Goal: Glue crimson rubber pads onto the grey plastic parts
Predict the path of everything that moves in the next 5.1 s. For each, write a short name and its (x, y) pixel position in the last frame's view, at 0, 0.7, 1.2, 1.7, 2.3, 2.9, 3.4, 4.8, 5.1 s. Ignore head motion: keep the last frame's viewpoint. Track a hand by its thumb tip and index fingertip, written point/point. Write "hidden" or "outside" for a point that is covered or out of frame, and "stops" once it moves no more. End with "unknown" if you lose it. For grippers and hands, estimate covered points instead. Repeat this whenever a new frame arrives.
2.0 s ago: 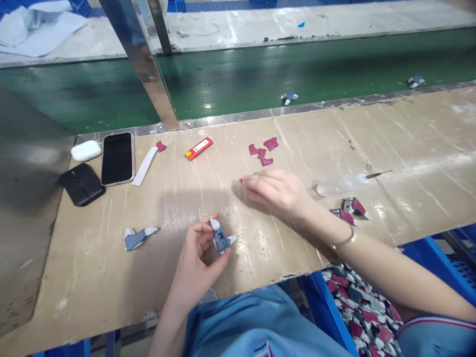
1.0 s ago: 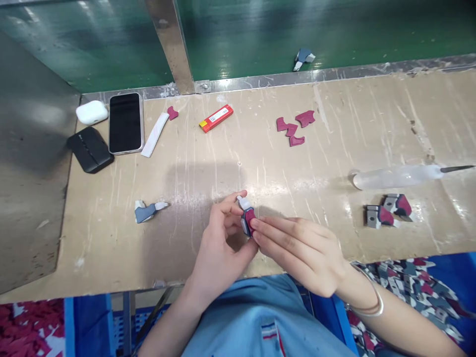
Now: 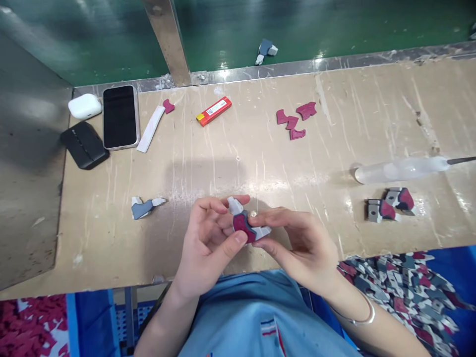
grey and white plastic part: (245, 222) (243, 221) (241, 226) (255, 225) (256, 233) (263, 252) (267, 264) (283, 235) (355, 235)
crimson rubber pad: (242, 226) (239, 224) (236, 230) (248, 232) (252, 237) (257, 243) (260, 254) hidden hidden
left hand: (247, 232)/(226, 217) (255, 232)/(224, 221) (254, 240)/(222, 225) (249, 236)/(251, 224) (255, 242)/(254, 226) (264, 266)/(253, 242) (278, 286)/(251, 266) (268, 244)/(247, 229) (278, 243)/(285, 216)
right hand: (253, 240)/(258, 229) (252, 239)/(261, 240) (255, 242)/(256, 256) (252, 239)/(264, 210) (248, 239)/(253, 230) (267, 273)/(257, 245) (264, 287)/(258, 257) (286, 237)/(271, 228) (344, 233)/(346, 225)

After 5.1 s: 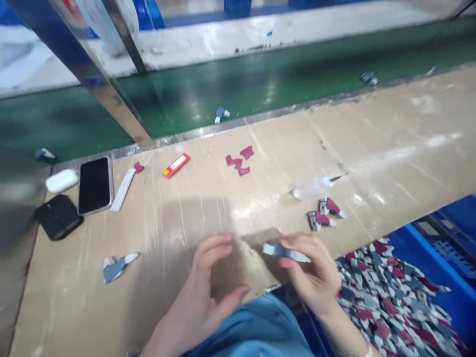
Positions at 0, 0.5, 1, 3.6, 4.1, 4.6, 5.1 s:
grey and white plastic part: (285, 253) (315, 225) hidden hidden hidden hidden hidden
grey and white plastic part: (222, 114) (212, 115) (201, 123) (205, 266) (202, 266) (203, 267) (205, 270)
translucent glue bottle: (313, 187) (313, 187) (313, 187) (270, 273) (275, 271) (280, 269) (310, 190)
left hand: (233, 275)/(227, 251) (211, 126)/(209, 115) (206, 133)/(195, 127) (227, 272)/(207, 241) (225, 270)/(205, 241) (224, 272)/(205, 243) (220, 273)/(203, 247)
right hand: (279, 253)/(278, 246) (301, 221)/(304, 212) (381, 232)/(329, 216) (244, 288)/(245, 256) unknown

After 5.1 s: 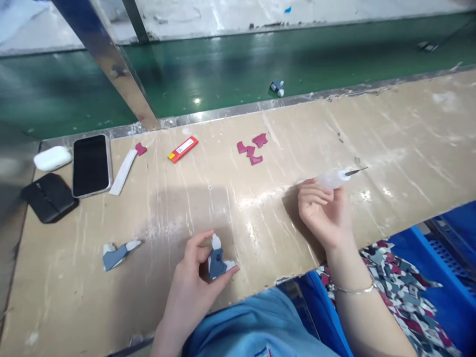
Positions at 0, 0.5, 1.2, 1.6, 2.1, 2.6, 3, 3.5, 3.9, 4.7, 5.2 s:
grey and white plastic part: (218, 261) (216, 261) (217, 253) (216, 252) (183, 256) (151, 261) (170, 266) (209, 260) (207, 266) (208, 266) (212, 263)
crimson rubber pad: (256, 160) (251, 162) (215, 261) (217, 260) (176, 264) (145, 271) (163, 276) (206, 267) (205, 273) (205, 274) hidden
grey and white plastic part: (277, 88) (277, 88) (277, 88) (277, 88) (277, 88) (185, 110) (200, 189) stops
left hand: (230, 264)/(210, 236) (228, 264)/(211, 236) (223, 265)/(214, 233) (227, 276)/(212, 232) (182, 264)/(187, 239) (151, 269)/(161, 247) (177, 273)/(178, 255) (225, 266)/(217, 252) (224, 277)/(217, 261) (229, 279)/(220, 266) (221, 273)/(212, 256)
right hand: (341, 177)/(323, 178) (252, 160)/(247, 156) (229, 278)/(208, 274) (226, 269)/(213, 274) (213, 139)/(206, 141) (194, 106)/(187, 112) (215, 234)/(197, 232) (222, 263)/(216, 266) (223, 272)/(217, 279) (224, 277)/(218, 283) (226, 274)/(219, 236)

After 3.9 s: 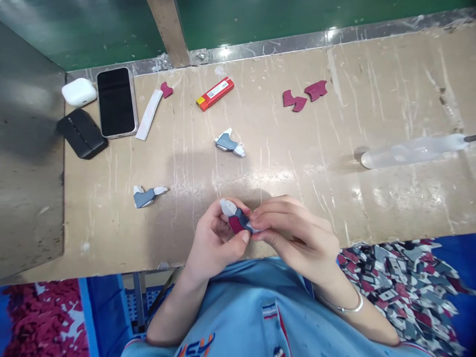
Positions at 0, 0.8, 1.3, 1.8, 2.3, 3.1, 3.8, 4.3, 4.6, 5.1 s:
grey and white plastic part: (238, 218) (238, 218) (245, 215) (246, 222) (250, 226) (258, 222) (262, 220) (253, 213) stops
crimson rubber pad: (236, 224) (235, 225) hidden hidden hidden (262, 208) (266, 209) (265, 221) (260, 220) (250, 221)
left hand: (260, 231)/(248, 217) (264, 234)/(250, 221) (256, 227)/(248, 208) (265, 230)/(249, 216) (272, 234)/(254, 220) (274, 227)/(261, 217) (271, 226)/(268, 216) (258, 219)/(251, 209) (259, 211)/(251, 194) (261, 223)/(262, 205)
right hand: (255, 227)/(249, 232) (255, 232)/(249, 236) (257, 230)/(257, 188) (254, 225)/(247, 205) (256, 222)/(243, 216) (266, 222)/(254, 212) (267, 217)/(260, 214) (262, 223)/(266, 200) (268, 220)/(264, 188) (257, 230)/(263, 205)

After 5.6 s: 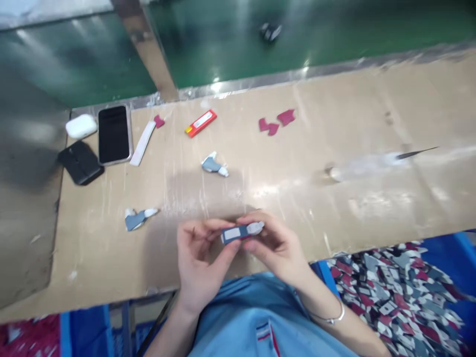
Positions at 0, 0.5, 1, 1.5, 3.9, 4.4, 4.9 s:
grey and white plastic part: (242, 232) (421, 257) hidden hidden hidden hidden hidden
crimson rubber pad: (325, 250) (405, 259) hidden hidden hidden hidden hidden
grey and white plastic part: (214, 166) (212, 165) (222, 188) (219, 227) (227, 227) stops
translucent glue bottle: (363, 167) (363, 167) (363, 167) (310, 198) (297, 247) (301, 234) (295, 234)
left hand: (238, 237)/(206, 240) (215, 182)/(230, 173) (227, 190)/(222, 184) (234, 235)/(224, 197) (237, 238)/(232, 197) stops
right hand: (240, 239)/(236, 226) (410, 246)/(400, 248) (470, 200)/(364, 192) (327, 187)/(295, 193) (268, 253)/(272, 224) (273, 245)/(277, 216) (269, 240)/(277, 216)

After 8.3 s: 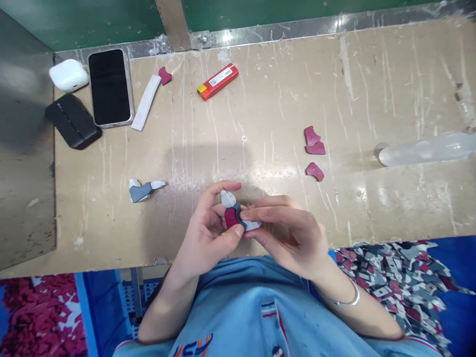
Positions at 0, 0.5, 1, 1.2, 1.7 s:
grey and white plastic part: (237, 213) (258, 210) (262, 208) (268, 210) (272, 231)
crimson rubber pad: (232, 218) (253, 218) (266, 214) (268, 216) (274, 224)
left hand: (252, 225)/(238, 187) (253, 221)/(258, 199) (261, 214)/(257, 204) (264, 219)/(261, 207) (267, 238)/(259, 210)
right hand: (247, 224)/(245, 221) (251, 219)/(252, 189) (259, 214)/(256, 201) (270, 216)/(260, 207) (284, 234)/(269, 222)

